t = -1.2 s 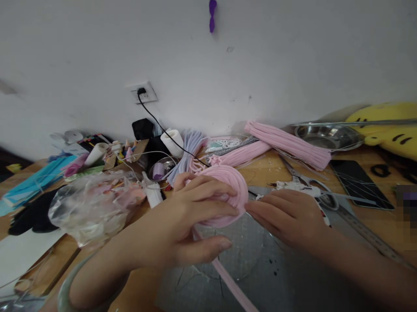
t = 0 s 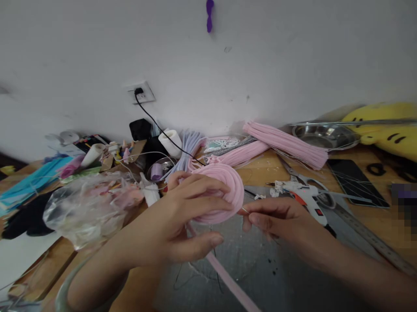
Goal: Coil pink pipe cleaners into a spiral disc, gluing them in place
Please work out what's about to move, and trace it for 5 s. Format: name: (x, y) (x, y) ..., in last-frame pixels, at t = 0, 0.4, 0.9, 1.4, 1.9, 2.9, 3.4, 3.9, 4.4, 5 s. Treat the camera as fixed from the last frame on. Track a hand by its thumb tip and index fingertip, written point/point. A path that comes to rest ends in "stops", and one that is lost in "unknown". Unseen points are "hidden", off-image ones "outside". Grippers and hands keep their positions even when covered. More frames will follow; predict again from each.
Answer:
left hand: (222, 237)/(237, 209) (223, 234)/(239, 211) (230, 235)/(238, 207) (227, 230)/(238, 207) (231, 231)/(240, 207) (229, 232)/(240, 208) (224, 217)/(234, 203) (204, 216)/(228, 198) (193, 213)/(224, 194) (197, 222)/(232, 200)
right hand: (244, 217)/(236, 220) (248, 219)/(238, 218) (241, 210)/(245, 226) (246, 214)/(243, 216) (243, 206)/(241, 210) (241, 208)/(243, 207) (265, 225)/(266, 229) unknown

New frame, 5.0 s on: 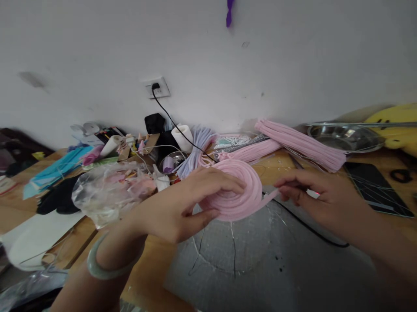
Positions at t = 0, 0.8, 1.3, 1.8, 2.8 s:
pink pipe cleaner spiral disc on wire frame: (233, 188) (228, 188) (231, 190) (219, 190) (226, 203)
left hand: (211, 211)/(248, 192) (203, 214)/(259, 205) (215, 225)/(236, 199) (266, 309)/(256, 256) (264, 292)/(277, 273)
right hand: (279, 186)/(272, 190) (265, 176)/(263, 177) (257, 188)/(261, 191) (251, 206)/(252, 211) (275, 271)/(284, 291)

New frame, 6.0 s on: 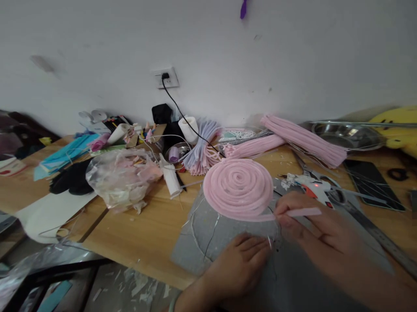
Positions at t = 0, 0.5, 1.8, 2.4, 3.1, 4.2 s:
pink pipe cleaner spiral disc on wire frame: (238, 186) (236, 181) (244, 166) (245, 163) (242, 164) (244, 168)
left hand: (265, 267)/(275, 250) (277, 268)/(285, 274) (238, 192)/(243, 188) (235, 183)/(241, 180) (238, 182)/(246, 176) (235, 187)/(246, 181)
right hand: (281, 214)/(280, 225) (271, 204)/(274, 208) (261, 192)/(259, 203) (253, 220)/(265, 231) (250, 207)/(247, 208) (253, 214)/(251, 221)

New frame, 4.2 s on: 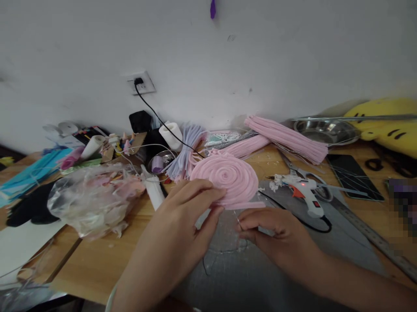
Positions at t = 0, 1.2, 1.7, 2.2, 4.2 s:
white hot glue gun: (303, 191) (303, 191) (303, 191) (303, 191) (314, 214)
left hand: (216, 204)/(227, 196) (215, 194)/(221, 184) (217, 198)/(225, 185) (220, 221)/(230, 207) (235, 227)/(239, 224)
right hand: (239, 231)/(236, 241) (235, 243)/(230, 245) (232, 248)/(230, 254) (301, 179)/(316, 192) (297, 217)/(294, 224)

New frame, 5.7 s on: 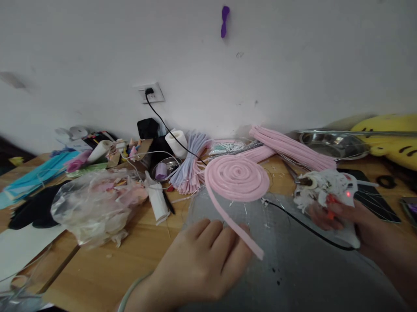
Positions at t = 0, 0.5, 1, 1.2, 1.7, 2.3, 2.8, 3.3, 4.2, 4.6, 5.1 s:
pink pipe cleaner spiral disc on wire frame: (237, 177) (239, 177) (238, 179) (236, 178) (237, 181) (235, 181) (231, 182) (230, 182) (231, 183) (241, 173) (240, 178)
white hot glue gun: (331, 194) (323, 195) (314, 196) stops
left hand: (246, 247)/(245, 240) (247, 250)/(247, 244) (246, 255)/(243, 254) (243, 248)/(246, 241) (228, 231)/(243, 228) (224, 228)/(241, 205) (234, 221)/(237, 207) (232, 215)/(233, 207) (172, 191)/(183, 180) (185, 175)/(183, 189) (202, 181)/(199, 173)

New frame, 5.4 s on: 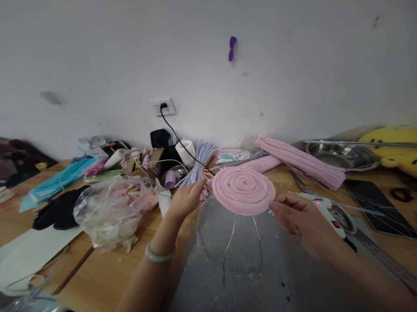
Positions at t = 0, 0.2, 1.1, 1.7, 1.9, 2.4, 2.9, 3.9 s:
pink pipe cleaner spiral disc on wire frame: (244, 190) (242, 191) (239, 210) (236, 243) (232, 254) (249, 252) (261, 246) (243, 233)
left hand: (206, 191)/(205, 181) (207, 190)/(205, 182) (207, 198)/(205, 211) (202, 182)/(218, 191) (215, 192)/(206, 214) (214, 196)/(212, 204) (215, 199)/(215, 207) (210, 180)/(214, 181)
right hand: (267, 202)/(277, 213) (265, 203)/(275, 216) (269, 214)/(276, 225) (275, 247)/(282, 253) (277, 253)/(281, 257) (284, 230)/(283, 235) (288, 226)/(282, 225) (280, 230)/(276, 231)

